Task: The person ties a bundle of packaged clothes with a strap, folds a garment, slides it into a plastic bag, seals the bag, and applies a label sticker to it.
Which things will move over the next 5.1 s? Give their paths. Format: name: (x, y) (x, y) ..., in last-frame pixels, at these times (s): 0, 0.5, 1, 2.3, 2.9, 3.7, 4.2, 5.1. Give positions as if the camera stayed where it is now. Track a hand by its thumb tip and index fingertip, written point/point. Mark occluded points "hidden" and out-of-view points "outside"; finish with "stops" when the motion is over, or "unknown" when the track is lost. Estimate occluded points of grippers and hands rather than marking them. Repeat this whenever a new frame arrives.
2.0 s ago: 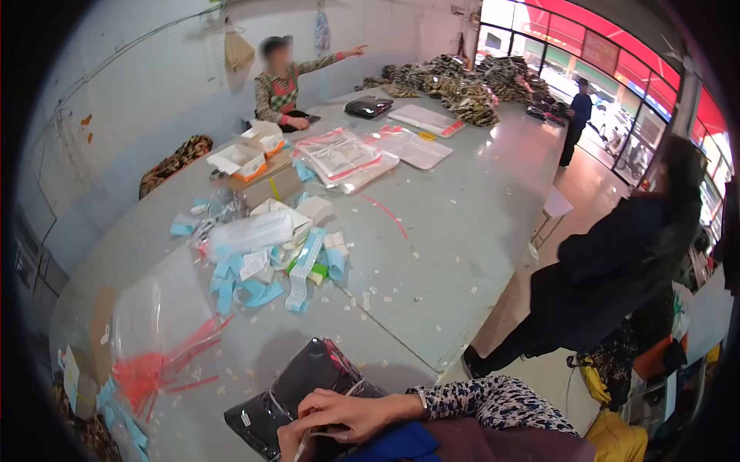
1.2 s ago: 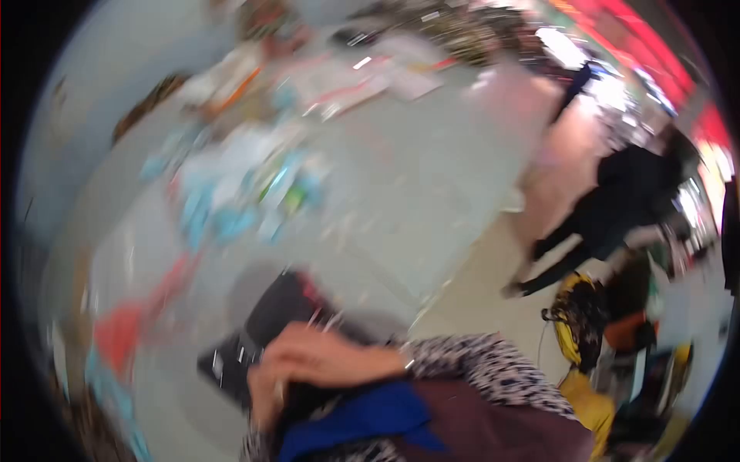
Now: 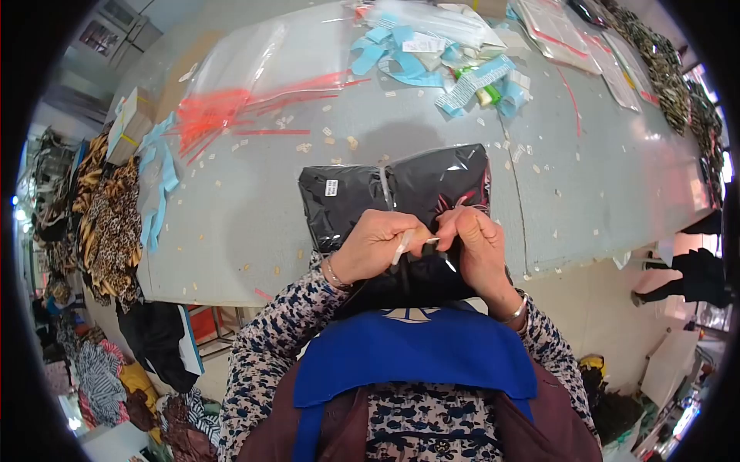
bundle of black clothes in plastic bags: (395, 225) (391, 228) (383, 227) (371, 224) (380, 215) (409, 228) stops
white tying strap: (419, 240) (406, 232) (390, 228) (385, 227) (379, 226) (394, 236) stops
left hand: (421, 236)/(424, 242) (401, 234)/(399, 226) (371, 239)/(369, 225) (370, 239)/(364, 256) (359, 229)/(359, 241) (369, 200)/(381, 225) (372, 205)/(380, 231) (376, 216)/(387, 231)
right hand: (462, 218)/(444, 235) (459, 177)/(446, 211) (449, 170)/(453, 189) (444, 171)/(449, 194) (443, 171)/(446, 194) (450, 176)/(447, 200) stops

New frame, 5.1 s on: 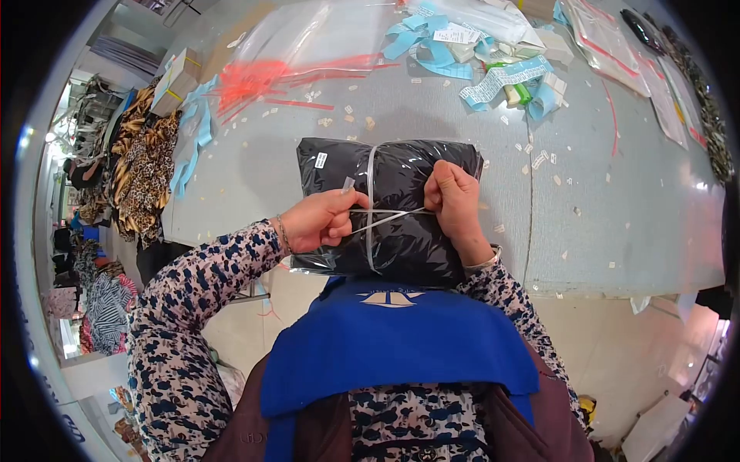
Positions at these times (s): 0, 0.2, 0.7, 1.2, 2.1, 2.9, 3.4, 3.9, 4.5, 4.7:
bundle of black clothes in plastic bags: (387, 210) (382, 209) (363, 208) (365, 203) (374, 211) (384, 208) (368, 199) (371, 202) (360, 200) (353, 197)
white tying strap: (372, 215) (369, 214) (355, 215) (361, 209) (363, 214) (359, 210) (357, 207) (359, 209) (357, 200) (356, 190)
left hand: (355, 192)/(368, 209) (353, 197)/(370, 212) (344, 198)/(361, 209) (340, 197)/(361, 207) (349, 222)/(348, 220) (402, 210)/(409, 202) (370, 214)/(355, 199) (368, 201)/(351, 188) (302, 76)/(283, 72) (349, 202)/(355, 184)
right hand: (441, 162)/(434, 189) (430, 158)/(428, 187) (327, 124)/(342, 154) (358, 115)/(363, 140) (365, 113)/(365, 139) (394, 182)/(397, 163) (365, 210)/(369, 195) (366, 205)/(369, 193) (361, 204)/(368, 201) (356, 196)/(361, 195)

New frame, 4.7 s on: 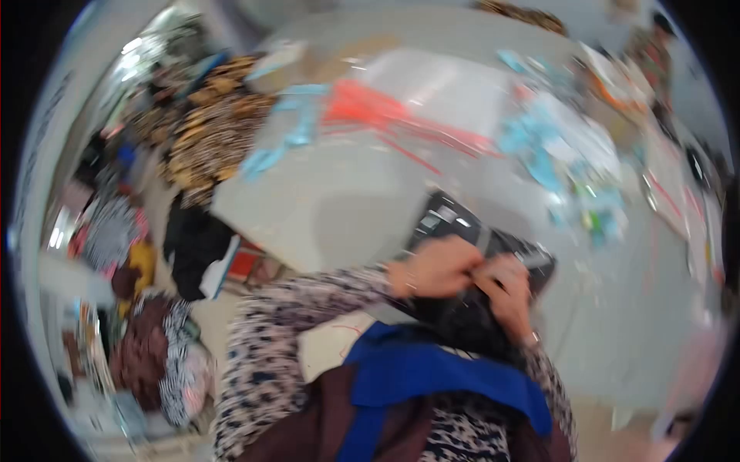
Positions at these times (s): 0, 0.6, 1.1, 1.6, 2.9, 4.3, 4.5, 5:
white tying strap: (476, 273) (478, 271) (474, 278) (474, 277) (470, 275) (468, 286) (472, 284) (474, 279)
left hand: (466, 280)/(475, 267) (470, 281)/(466, 276) (471, 283)/(467, 274) (467, 277)/(467, 276) (469, 280)/(466, 278) (462, 287)/(466, 282) (468, 287)/(471, 284) (468, 283)/(475, 281)
right hand: (478, 279)/(479, 278) (485, 279)/(485, 278) (495, 275)/(491, 275) (502, 266)/(496, 280) (475, 268)/(478, 266) (469, 295)/(473, 293) (471, 291)/(474, 289) (469, 288)/(472, 280)

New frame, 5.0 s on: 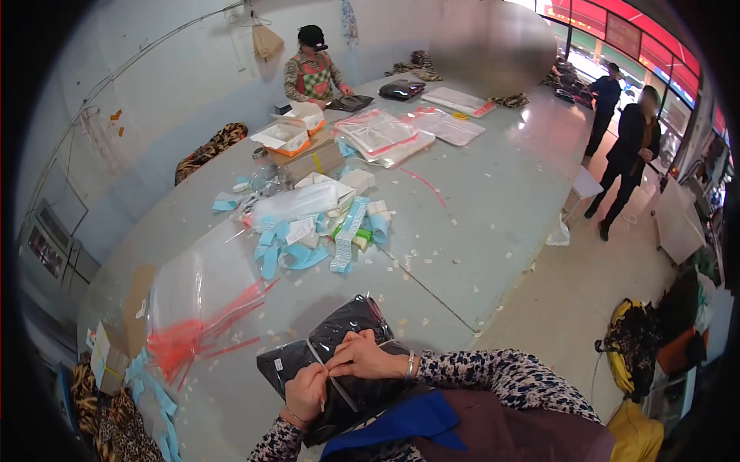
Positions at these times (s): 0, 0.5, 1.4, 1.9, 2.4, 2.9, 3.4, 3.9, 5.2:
bundle of black clothes in plastic bags: (333, 367) (336, 374) (351, 372) (357, 377) (357, 376) (357, 378) (355, 373) stops
left hand: (326, 377)/(327, 372) (326, 377)/(325, 374) (330, 377)/(330, 371) (327, 385)/(330, 379) (324, 382)/(328, 374) (329, 384)/(334, 373) (324, 388)/(320, 385) (308, 371)/(315, 375) (295, 370)/(306, 388)
right hand: (334, 377)/(330, 371) (336, 382)/(339, 373) (341, 379)/(340, 373) (344, 377)/(338, 373) (335, 381)/(332, 373) (338, 379)/(333, 371) (343, 373)/(338, 366) (340, 370)/(344, 365) (351, 369)/(357, 366)

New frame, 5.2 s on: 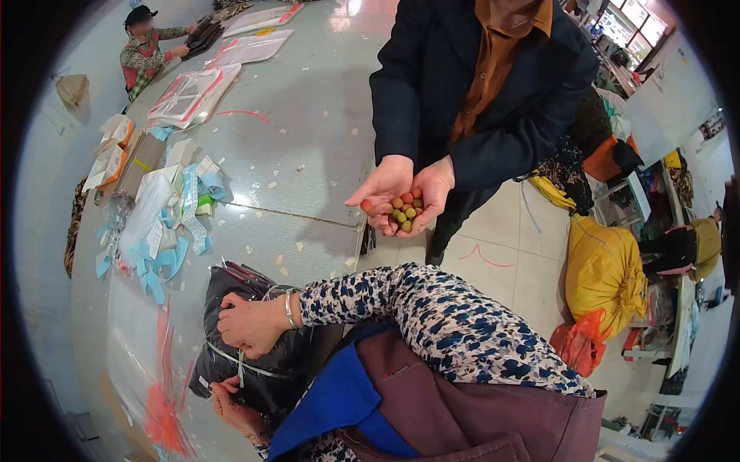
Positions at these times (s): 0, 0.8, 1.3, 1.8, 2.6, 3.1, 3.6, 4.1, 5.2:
small orange-red fruit: (416, 193) (416, 193) (416, 193) (416, 193) (396, 197) (408, 179) (434, 186) hidden (257, 284)
small yellow-orange fruit: (407, 198) (407, 198) (407, 198) (407, 198) hidden hidden (448, 169) hidden (263, 247)
left hand: (210, 384)/(233, 394) (220, 378)/(240, 389) (219, 376)/(239, 387) (222, 380)/(241, 390) stops
right hand: (250, 350)/(252, 344) (440, 213)/(432, 216) (461, 190)/(451, 186) (434, 196)/(427, 186) (417, 199)/(410, 186) (437, 176)/(422, 169) (471, 160)/(439, 162) (413, 203)/(416, 193) (276, 240)/(264, 251)

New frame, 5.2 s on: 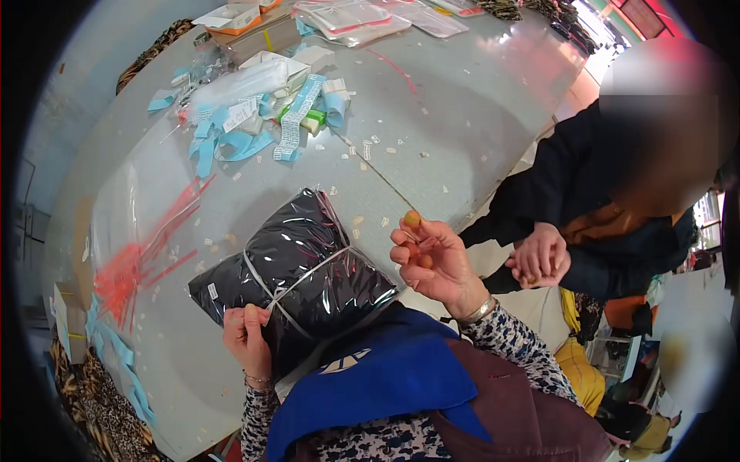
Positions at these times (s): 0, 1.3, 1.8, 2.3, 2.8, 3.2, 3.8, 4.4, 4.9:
bundle of black clothes in plastic bags: (289, 286) (268, 288) (263, 303) (276, 295) (293, 296) (292, 279) (340, 314) (540, 279) (524, 259)
white tying strap: (275, 300) (270, 303) (268, 307) (272, 305) (279, 306) (267, 285) (314, 328) (539, 289) (528, 266)
left hand: (251, 308)/(259, 323) (246, 319)/(255, 321) (240, 325)/(239, 323) (238, 324)/(242, 323) (229, 331)/(235, 326) (244, 315)/(260, 311) (247, 340)/(254, 325) (533, 248)/(530, 244) (505, 209)/(497, 219)
right hand: (426, 220)/(408, 222) (314, 281)/(305, 278) (285, 309)/(282, 297) (287, 294)/(288, 291) (296, 289)/(303, 286) (370, 254)/(363, 252) (419, 290)/(404, 285) (556, 294)/(550, 289) (540, 287)/(535, 283)

